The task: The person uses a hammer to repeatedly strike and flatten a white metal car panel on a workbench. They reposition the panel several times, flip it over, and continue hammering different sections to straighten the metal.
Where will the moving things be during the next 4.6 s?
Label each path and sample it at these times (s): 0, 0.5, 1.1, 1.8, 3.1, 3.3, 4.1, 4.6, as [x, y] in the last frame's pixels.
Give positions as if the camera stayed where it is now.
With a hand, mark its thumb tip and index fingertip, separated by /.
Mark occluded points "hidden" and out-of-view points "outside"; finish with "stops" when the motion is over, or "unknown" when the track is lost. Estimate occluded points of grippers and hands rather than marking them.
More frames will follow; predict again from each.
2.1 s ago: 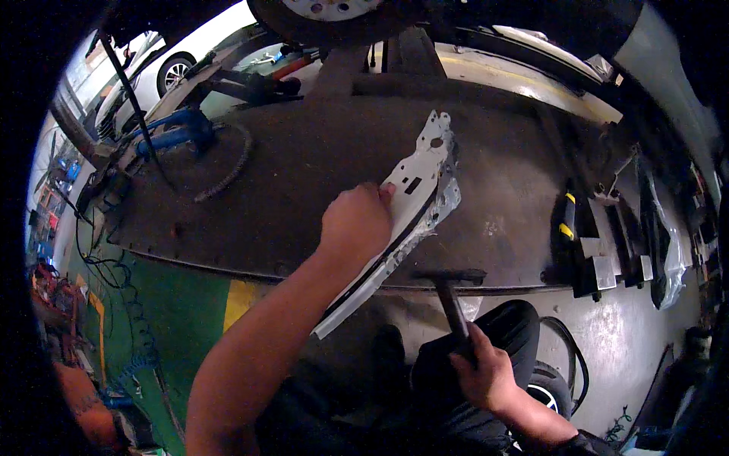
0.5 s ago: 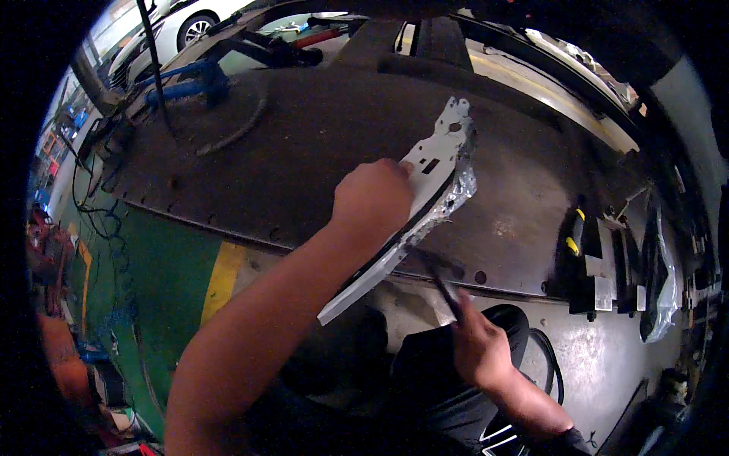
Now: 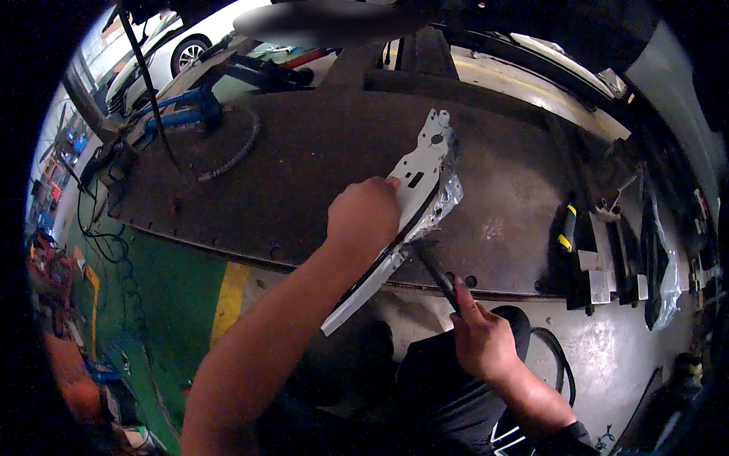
white metal car panel: [407, 221] [405, 220] [342, 357] [384, 351] [399, 292] stops
dark metal hammer: [439, 275] [441, 280] [555, 313] [558, 323] [431, 290] [453, 283] [408, 282] [438, 267]
left hand: [391, 184]/[381, 203] [391, 183]/[381, 203] [339, 336]/[374, 345] [356, 350]/[404, 345] [394, 299]/[382, 287] [395, 304]/[384, 289] [402, 301]/[390, 290] [395, 299]/[384, 288]
right hand: [459, 324]/[463, 283] [456, 322]/[462, 285] [503, 338]/[523, 319] [525, 326]/[529, 328] [440, 317]/[442, 272] [438, 315]/[432, 263] [427, 316]/[415, 265] [422, 307]/[414, 259]

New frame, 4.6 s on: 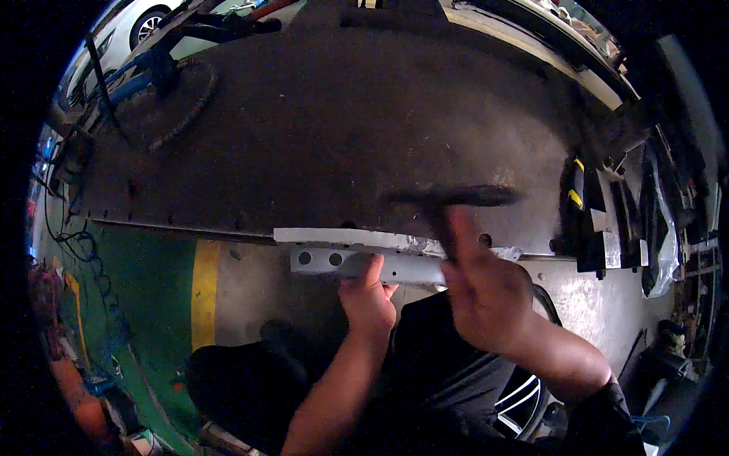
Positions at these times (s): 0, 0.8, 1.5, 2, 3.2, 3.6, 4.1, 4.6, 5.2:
white metal car panel: [393, 258] [390, 263] [393, 261] [392, 259] [386, 258] [370, 254] [342, 270] [335, 267] [338, 263]
dark metal hammer: [451, 228] [398, 233] [484, 341] [439, 268] [511, 261] [500, 264] [480, 272] [487, 276] [457, 274]
left hand: [390, 265]/[374, 251] [373, 259]/[371, 254] [398, 261]/[383, 251] [400, 262]/[391, 255] [391, 260]/[378, 252] [370, 256]/[357, 249] [344, 275]/[332, 266] [343, 273]/[332, 265] [336, 261]/[338, 262]
right hand: [433, 279]/[422, 220] [419, 271]/[403, 213] [465, 363]/[461, 300] [474, 320]/[467, 266] [514, 317]/[525, 257] [516, 315]/[525, 259] [507, 323]/[504, 271] [509, 328]/[514, 274] [489, 324]/[483, 275]

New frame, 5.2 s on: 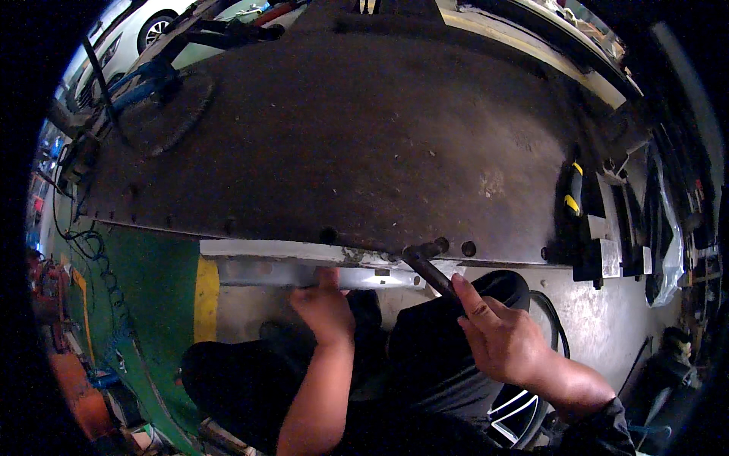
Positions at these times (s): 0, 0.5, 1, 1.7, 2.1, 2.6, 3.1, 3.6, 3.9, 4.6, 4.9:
white metal car panel: [326, 266] [325, 269] [320, 269] [341, 267] [354, 258] [354, 259] [355, 253] stops
dark metal hammer: [439, 280] [430, 292] [461, 280] [441, 274] [460, 274] [458, 273] [497, 237] [449, 263] [449, 263] [439, 271] [441, 260]
left hand: [324, 264]/[327, 265] [331, 270]/[323, 266] [327, 271]/[323, 266] [364, 274]/[341, 255] [369, 263]/[320, 267] [374, 260]/[308, 269] [380, 255]/[330, 252] [385, 253]/[338, 249] stops
right hand: [472, 332]/[465, 282] [477, 341]/[462, 299] [483, 331]/[484, 279] [466, 321]/[464, 275] [472, 323]/[476, 276] [488, 320]/[479, 272] [506, 298]/[496, 233] [507, 301]/[479, 245] [499, 306]/[479, 257] [478, 313]/[470, 259] [469, 303]/[466, 247]

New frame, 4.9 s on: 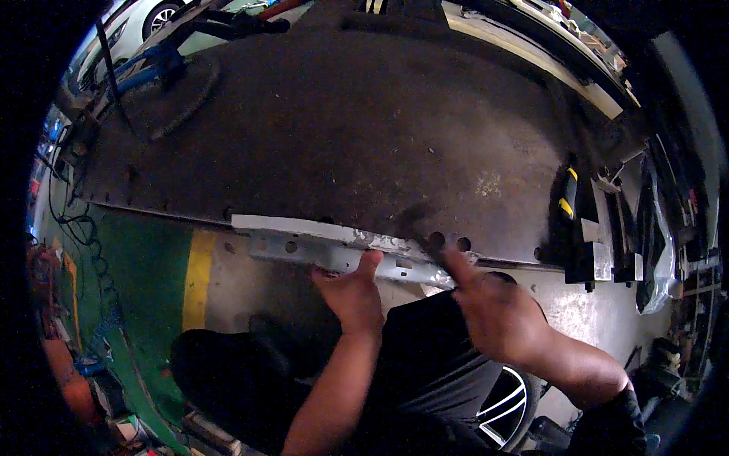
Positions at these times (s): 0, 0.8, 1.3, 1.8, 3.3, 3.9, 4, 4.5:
white metal car panel: [354, 249] [355, 249] [357, 249] [355, 251] [256, 385] [262, 411] [264, 407] [396, 230]
dark metal hammer: [439, 251] [393, 251] [395, 234] [506, 251] [486, 193] [492, 198] stops
left hand: [378, 251]/[331, 246] [376, 250]/[333, 242] [379, 253]/[339, 241] [372, 253]/[331, 247] [189, 357]/[208, 355] [176, 407]/[192, 402] [168, 383]/[178, 367] [321, 309]/[342, 220]
right hand: [462, 298]/[461, 242] [427, 299]/[419, 240] [413, 295]/[410, 231] [508, 309]/[526, 253] [509, 230]/[515, 208] [369, 442]/[368, 432] [371, 433]/[371, 431] [455, 310]/[459, 307]

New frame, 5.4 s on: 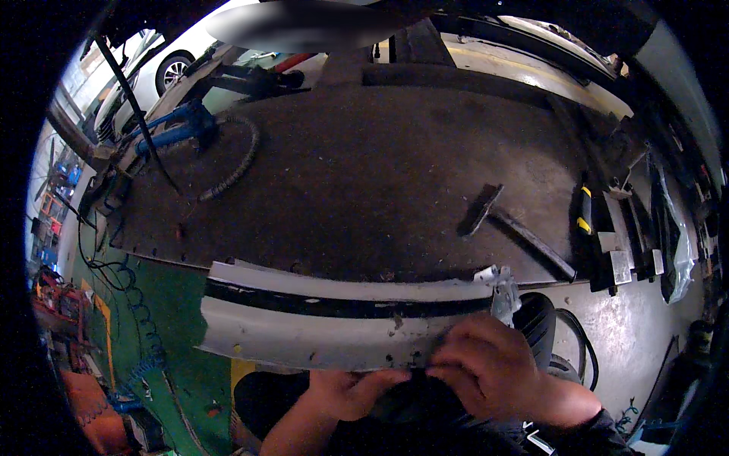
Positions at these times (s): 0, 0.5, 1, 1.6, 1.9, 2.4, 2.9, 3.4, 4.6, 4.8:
white metal car panel: [364, 319] [391, 308] [389, 310] [394, 312] [400, 318] [437, 333] [434, 331] [454, 328] [455, 323] [456, 321]
left hand: [399, 376]/[385, 332] [377, 327]/[343, 287] [387, 322]/[385, 303] [375, 370]/[396, 312] [396, 373]/[403, 313] [422, 392]/[431, 337] [425, 380]/[430, 340] [413, 378]/[448, 345] [439, 372]/[442, 343] [422, 357]/[442, 338]
right hand: [434, 375]/[440, 361] [442, 355]/[434, 357] [440, 369]/[438, 351] [437, 364]/[440, 330] [446, 339]/[458, 284] [440, 349]/[434, 300] [444, 328]/[442, 295] [474, 326]/[454, 286] [471, 303]/[457, 267] [486, 273]/[449, 258]

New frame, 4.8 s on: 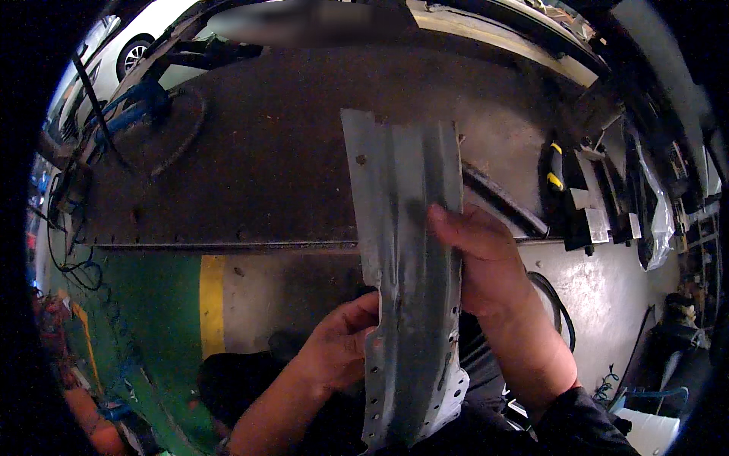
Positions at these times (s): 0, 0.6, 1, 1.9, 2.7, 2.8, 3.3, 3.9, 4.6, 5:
white metal car panel: [412, 279] [391, 256] [385, 259] [409, 267] [388, 261] [388, 259] [390, 253] stops
dark metal hammer: [492, 190] [492, 190] [492, 190] [492, 190] [482, 180] [484, 181] [516, 177] [443, 219] [448, 199] [422, 207]
left hand: [377, 323]/[401, 301] [353, 300]/[367, 293] [348, 303]/[353, 278] [393, 361]/[381, 282] [365, 288]/[378, 277] [364, 281]/[379, 278] [363, 262]/[377, 266] [367, 260]/[384, 268] [369, 265]/[383, 264] [365, 257]/[381, 267]
right hand: [441, 216]/[398, 204] [389, 297]/[420, 238] [399, 290]/[419, 241] [414, 280]/[419, 242] [500, 208]/[510, 185] [502, 207]/[512, 187] [516, 209]/[531, 179] [489, 260]/[473, 210] [480, 256]/[452, 203] [477, 243]/[457, 198]

